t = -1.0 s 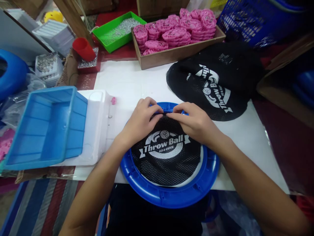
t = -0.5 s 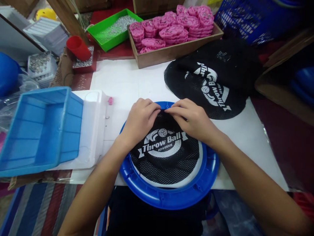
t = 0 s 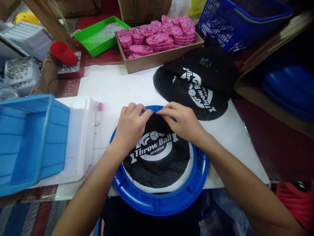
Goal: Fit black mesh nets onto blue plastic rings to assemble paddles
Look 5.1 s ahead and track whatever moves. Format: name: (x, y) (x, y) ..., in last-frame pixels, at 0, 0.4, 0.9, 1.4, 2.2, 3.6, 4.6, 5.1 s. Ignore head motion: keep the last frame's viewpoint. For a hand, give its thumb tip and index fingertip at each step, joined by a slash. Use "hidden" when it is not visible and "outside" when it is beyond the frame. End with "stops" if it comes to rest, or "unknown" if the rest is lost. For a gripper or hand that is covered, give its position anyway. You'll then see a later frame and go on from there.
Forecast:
black mesh net with white logo: (156, 151) (157, 150) (157, 150) (157, 150) (158, 149) (158, 160) stops
left hand: (145, 115)/(150, 116) (143, 115)/(151, 116) (144, 115)/(150, 116) (143, 115)/(149, 117) (155, 142)/(154, 139) (165, 204)/(165, 201) (155, 207)/(166, 211) (155, 206)/(166, 208)
right hand: (163, 114)/(154, 116) (164, 113)/(154, 114) (162, 114)/(153, 115) (166, 115)/(153, 116) (168, 121)/(159, 120) (170, 199)/(168, 206) (174, 201)/(170, 211) (174, 203)/(169, 211)

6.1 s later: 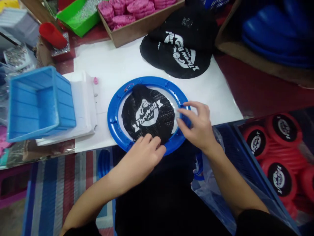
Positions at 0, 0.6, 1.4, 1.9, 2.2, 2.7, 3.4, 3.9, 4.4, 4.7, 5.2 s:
blue plastic ring: (149, 117) (157, 130) (152, 119) (154, 121) (155, 121) (154, 122) (153, 114) (149, 107) (148, 110) stops
black mesh net with white logo: (148, 114) (155, 125) (149, 113) (151, 115) (151, 115) (150, 113) (149, 107) (146, 102) (146, 105) stops
left hand: (154, 154)/(159, 155) (148, 102)/(146, 103) (140, 87)/(142, 88) (138, 87)/(142, 86) (138, 87)/(142, 86) (136, 84)/(141, 85) (132, 83)/(136, 82) (149, 125)/(150, 122) (154, 122)/(154, 117) (152, 127)/(156, 124) (154, 134)/(157, 134)
right hand: (178, 120)/(174, 114) (159, 90)/(156, 94) (147, 85)/(148, 87) (147, 84)/(142, 85) (149, 84)/(145, 88) (149, 83)/(143, 87) (146, 81)/(141, 82) (159, 118)/(156, 119) (163, 115)/(152, 116) (161, 125)/(155, 127) (164, 132)/(163, 135)

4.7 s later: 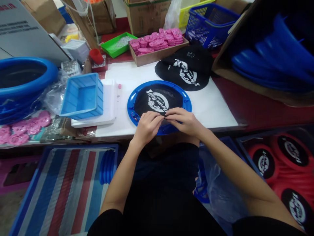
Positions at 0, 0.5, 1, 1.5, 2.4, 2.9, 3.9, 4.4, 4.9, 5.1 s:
blue plastic ring: (159, 108) (160, 107) (160, 107) (161, 107) (161, 107) (159, 106) (159, 82) (215, 95) (173, 115) (168, 118)
black mesh net with white logo: (158, 104) (159, 104) (160, 104) (161, 104) (160, 104) (157, 102) (152, 81) (205, 92) (170, 110) (168, 115)
left hand: (162, 119)/(164, 118) (162, 126)/(165, 127) (163, 127)/(165, 127) (163, 126)/(165, 127) (164, 128)/(165, 128) (165, 128)/(166, 130) (157, 112)/(157, 112) (181, 175)/(183, 178) (164, 140)/(164, 144) (162, 152)/(159, 147)
right hand: (168, 119)/(164, 120) (170, 125)/(170, 128) (171, 126)/(170, 128) (171, 125)/(170, 129) (172, 126)/(169, 129) (190, 105)/(191, 98) unknown

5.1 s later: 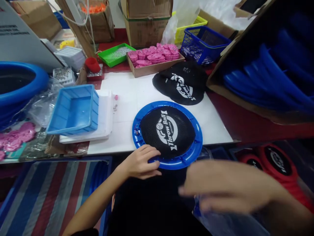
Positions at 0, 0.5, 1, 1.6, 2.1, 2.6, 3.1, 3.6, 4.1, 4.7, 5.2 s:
blue plastic ring: (167, 135) (168, 137) (168, 144) stops
black mesh net with white logo: (167, 132) (167, 136) (166, 140) (165, 139) (166, 138) stops
left hand: (162, 175)/(158, 168) (147, 123)/(145, 121) (151, 119)/(148, 120) (150, 119)/(150, 119) (149, 117)/(148, 117) (149, 114)/(151, 111) (147, 112)/(149, 112) (146, 113)/(149, 113) (144, 113)/(151, 114) (145, 113)/(152, 116) (150, 113)/(153, 116)
right hand: (198, 209)/(176, 199) (161, 113)/(157, 114) (160, 115)/(159, 118) (156, 116)/(153, 121) (158, 117)/(159, 118) (156, 110)/(154, 110) (156, 109)/(153, 109) (157, 107)/(155, 110) (160, 108)/(157, 111) (162, 108)/(157, 113) (163, 109)/(158, 111)

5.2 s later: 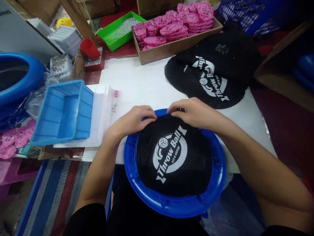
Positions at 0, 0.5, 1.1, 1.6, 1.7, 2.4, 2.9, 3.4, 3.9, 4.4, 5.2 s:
left hand: (154, 119)/(158, 123) (160, 115)/(164, 113) (158, 114)/(165, 117) (158, 113)/(164, 116) (157, 113)/(164, 116) (161, 115)/(164, 117) (151, 121)/(151, 125) (163, 117)/(164, 121) (165, 115)/(163, 118) stops
right hand: (173, 113)/(166, 116) (173, 112)/(167, 116) (175, 111)/(168, 115) (173, 110)/(168, 113) (174, 111)/(168, 113) (174, 111)/(168, 114) (179, 110)/(172, 116) (172, 119)/(172, 122) (176, 120)/(180, 125) (178, 119)/(186, 123) (180, 119)/(186, 123)

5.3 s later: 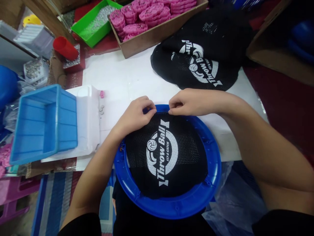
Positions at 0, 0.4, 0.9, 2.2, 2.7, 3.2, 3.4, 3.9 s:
blue plastic ring: (168, 162) (169, 161) (169, 166) (169, 168) (168, 172) (167, 176) (169, 176) (170, 177)
black mesh net with white logo: (165, 154) (166, 153) (166, 159) (166, 163) (165, 165) (163, 167) (165, 167) (166, 169)
left hand: (155, 111)/(155, 114) (155, 110)/(156, 113) (149, 117)/(151, 120) (153, 121)/(158, 121) (151, 119)/(160, 116) (141, 129)/(147, 128) (144, 129)/(147, 129) (141, 132)/(142, 132)
right hand: (171, 112)/(180, 116) (174, 113)/(180, 115) (168, 115)/(175, 117) (165, 122)/(162, 126) (167, 114)/(161, 115) (180, 131)/(176, 128) (177, 129)/(169, 126) (152, 125)/(147, 123)

